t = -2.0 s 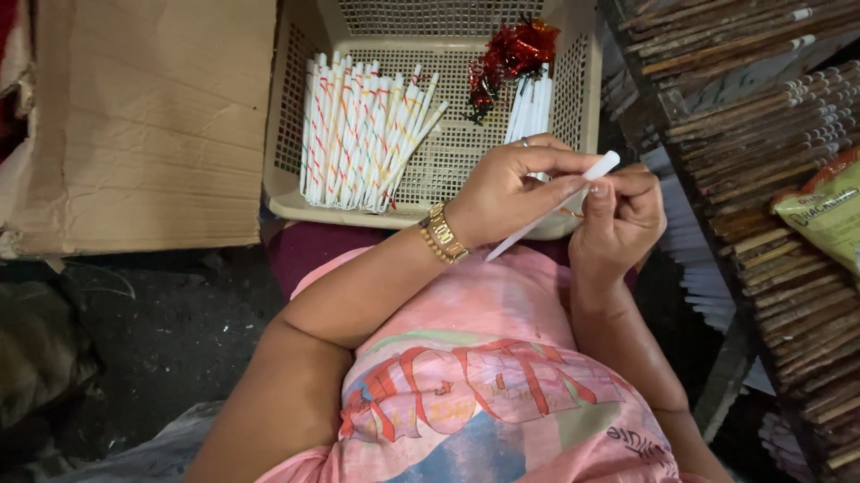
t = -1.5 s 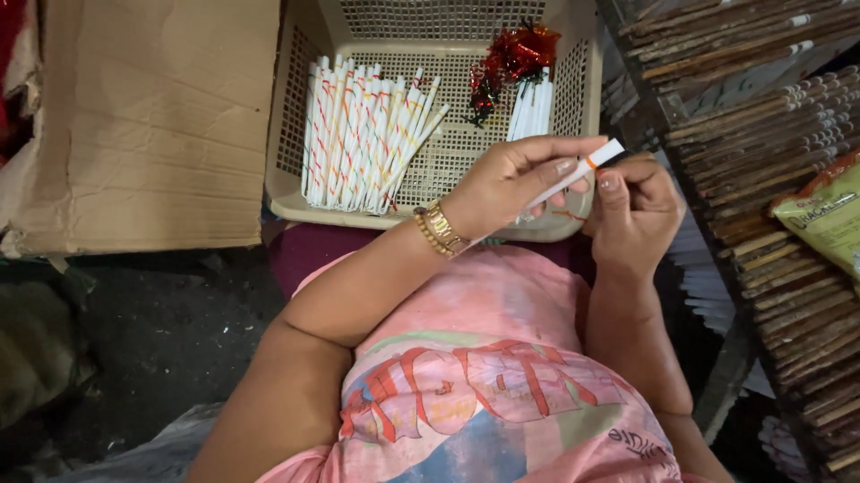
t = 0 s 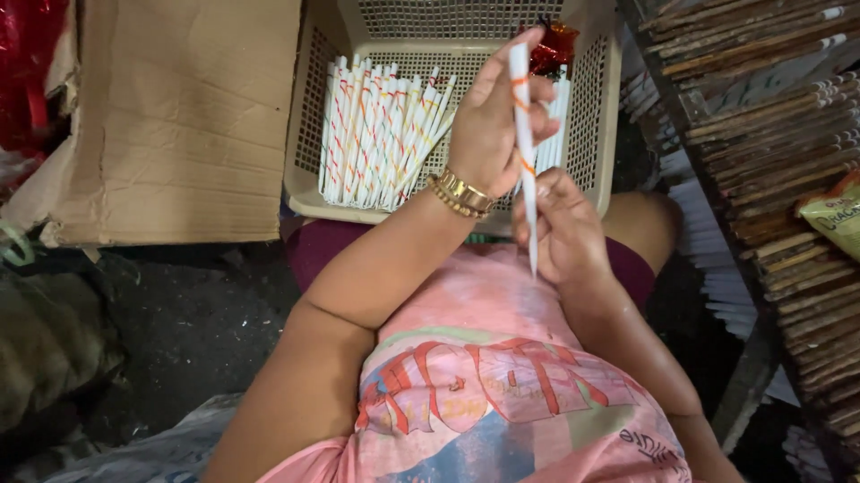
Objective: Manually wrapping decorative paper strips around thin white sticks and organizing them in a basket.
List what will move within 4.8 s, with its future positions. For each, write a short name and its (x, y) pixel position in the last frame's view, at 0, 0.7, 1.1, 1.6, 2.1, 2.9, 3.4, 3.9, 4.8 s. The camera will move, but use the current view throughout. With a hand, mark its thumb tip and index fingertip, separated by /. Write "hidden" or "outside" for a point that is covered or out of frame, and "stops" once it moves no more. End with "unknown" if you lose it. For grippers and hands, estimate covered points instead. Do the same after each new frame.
thin white stick: (525, 154) (532, 114) (549, 108) (529, 98) (498, 97) (452, 85) (443, 108) (467, 113) hidden
orange foil strip: (525, 164) (533, 156) (549, 117) (531, 98) (511, 120) (484, 117) (478, 133) (480, 125) (763, 198)
left hand: (525, 63)/(549, 43) (531, 110)/(533, 76) (553, 139)/(557, 104) (561, 173)/(558, 132) (559, 179)/(562, 141) (549, 179)/(551, 145) (549, 176)/(554, 153) (559, 188)/(566, 169) (478, 162)/(472, 157)
right hand: (540, 189)/(541, 191) (547, 180)/(548, 177) (562, 178)/(564, 178) (574, 170)/(573, 171) (576, 177)/(588, 181) (570, 187)/(593, 196) (566, 185)/(586, 195) (574, 181)/(580, 199) (750, 187)/(771, 201)

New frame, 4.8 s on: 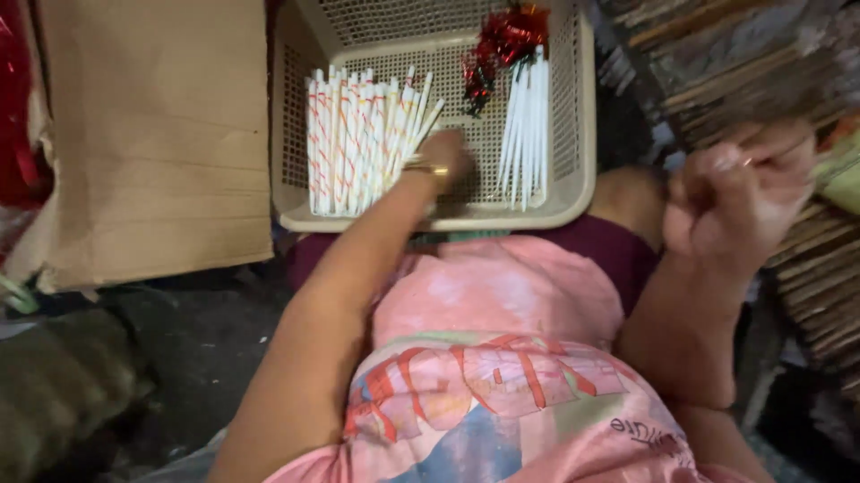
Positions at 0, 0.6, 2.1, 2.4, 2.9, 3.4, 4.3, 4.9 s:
thin white stick: (508, 127) (506, 111) (541, 181) (542, 182) (532, 201) (522, 185) (525, 137) (523, 109)
orange foil strip: (743, 162) (677, 142) (601, 172) (607, 169) (574, 173) (577, 146) (542, 123) (523, 79)
left hand: (466, 156)/(460, 151) (487, 159)/(488, 154) (568, 171)/(573, 130) (568, 170)/(577, 134) (556, 173)/(572, 152) (552, 156)/(568, 120) (530, 91)/(564, 77) (539, 126)/(527, 105)
right hand: (727, 152)/(753, 165) (713, 132)/(690, 152) (581, 151)/(587, 150) (584, 158)/(592, 154) (568, 170)/(581, 167) (588, 149)/(585, 153) (551, 151)/(547, 153) (537, 156)/(535, 158)

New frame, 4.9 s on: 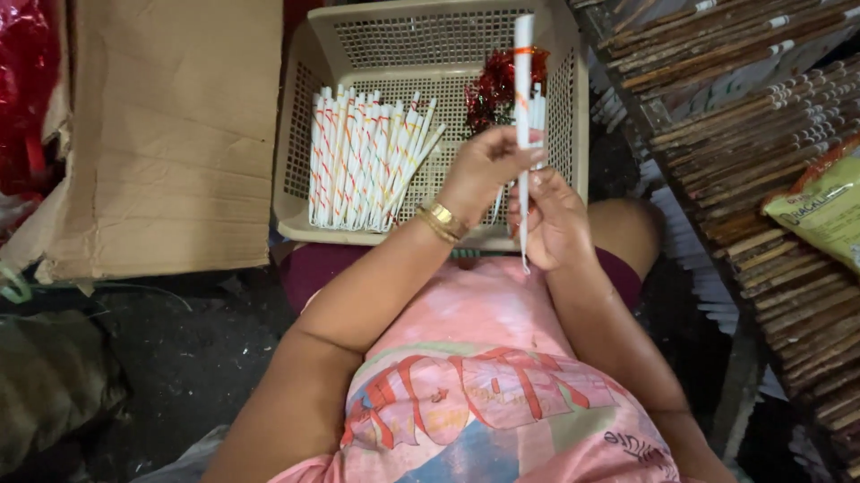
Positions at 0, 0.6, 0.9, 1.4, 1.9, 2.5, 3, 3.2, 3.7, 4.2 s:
thin white stick: (523, 134) (515, 107) (512, 98) (506, 104) (454, 98) (426, 98) (447, 112) (459, 120) (327, 102) hidden
orange foil strip: (523, 107) (516, 122) (511, 91) (516, 122) (474, 121) (459, 124) (450, 116) (465, 127) hidden hidden
left hand: (537, 151)/(526, 131) (520, 150)/(520, 113) (525, 162)/(529, 123) (545, 183)/(546, 141) (533, 179)/(530, 131) (527, 178)/(521, 126) (538, 180)/(551, 156) (544, 180)/(553, 158) (359, 170)/(349, 162) (462, 160)/(464, 147)
right hand: (533, 179)/(531, 181) (529, 182)/(530, 183) (542, 180)/(543, 178) (557, 176)/(567, 182) (554, 179)/(552, 177) (544, 186)/(540, 181) (551, 174)/(548, 189) (554, 174)/(556, 189) (579, 181)/(594, 149) (558, 191)/(596, 137)

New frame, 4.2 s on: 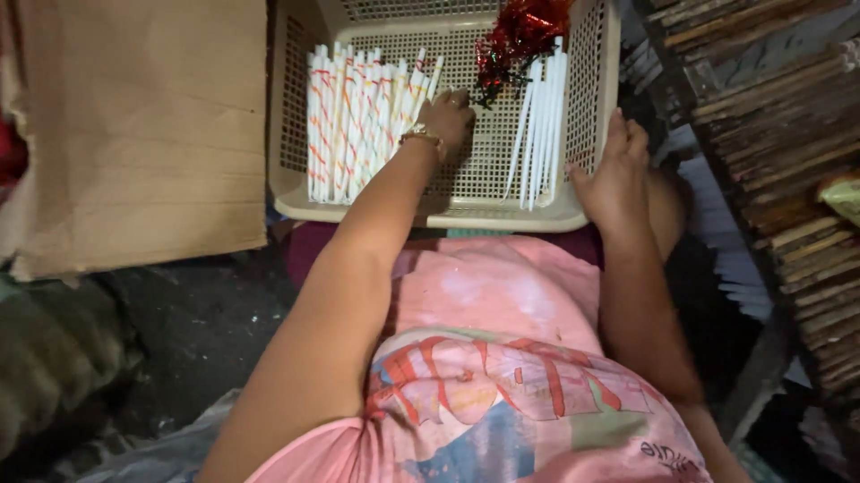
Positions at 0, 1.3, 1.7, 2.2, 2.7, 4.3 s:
green foil strip: (481, 94) (541, 153) (533, 144) (570, 147) (578, 185) (556, 162)
left hand: (468, 129)/(471, 115) (535, 162)/(534, 144) (511, 132)/(511, 121) (490, 149)/(491, 125) (546, 203)/(551, 200) (473, 107)/(481, 99)
right hand: (572, 171)/(619, 110) (545, 158)/(553, 134) (557, 165)/(558, 159) (639, 141)/(640, 145) (682, 139)/(686, 140) (619, 131)/(633, 110)

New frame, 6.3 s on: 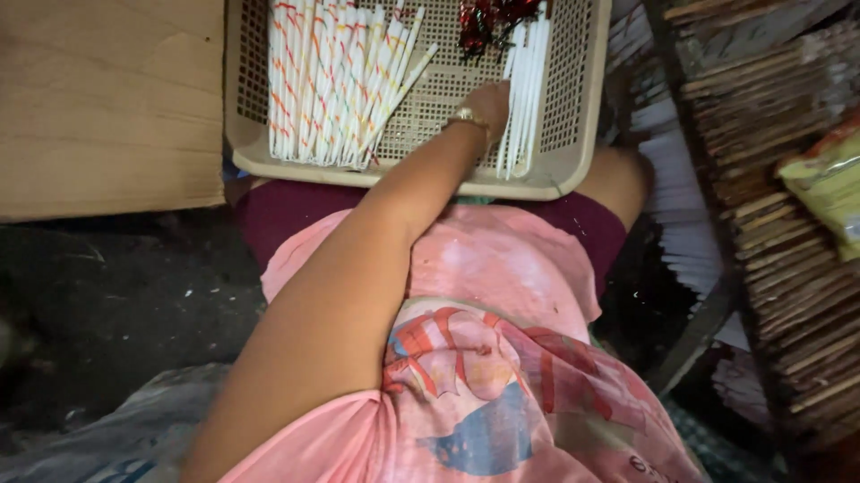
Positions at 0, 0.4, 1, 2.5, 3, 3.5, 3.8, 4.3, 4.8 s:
thin white stick: (509, 74) (492, 96) (532, 126) (556, 150) (542, 159) (546, 119) (528, 107) (557, 53) (564, 44)
green foil strip: hidden hidden (561, 187) (604, 108) (599, 107) (572, 90) (529, 99) (559, 26) (555, 93)
left hand: (488, 122)/(505, 89) (486, 110)/(494, 112) (561, 120)/(573, 87) (593, 123)/(618, 81) (588, 127)/(605, 82) (575, 44)/(612, 34) outside (564, 64)/(566, 21) (562, 83)/(566, 39)

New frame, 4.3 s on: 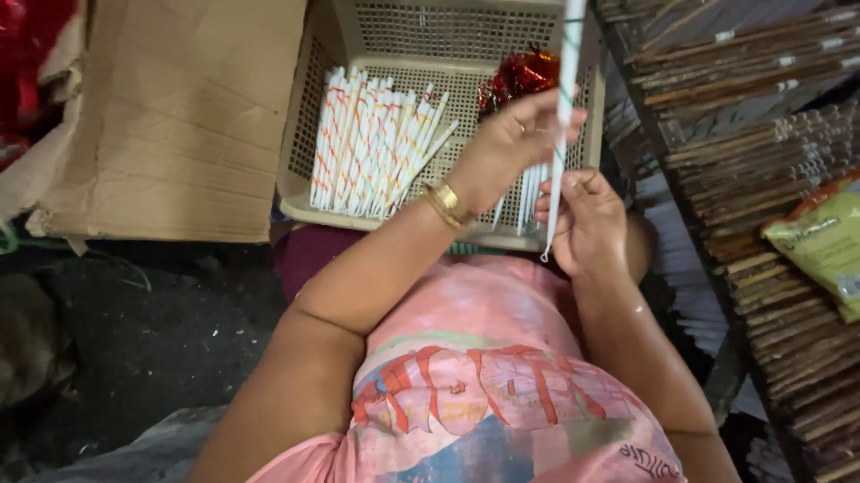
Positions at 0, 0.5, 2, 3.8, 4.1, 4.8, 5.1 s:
thin white stick: (562, 121) (567, 113) (478, 81) hidden hidden hidden hidden
thin white stick: (499, 212) (499, 212) (499, 212) (499, 212) (533, 154) (574, 154) (619, 225)
green foil strip: (564, 101) (562, 152) (484, 88) hidden hidden (657, 170) (642, 180)
left hand: (565, 127)/(568, 96) (566, 143)/(569, 110) (575, 180)/(570, 102) (362, 158)/(348, 147) (505, 211)/(510, 205) (519, 181)/(540, 124) (568, 136)/(596, 120)
right hand: (566, 176)/(568, 180) (569, 178)/(570, 182) (588, 181)/(609, 194) unknown

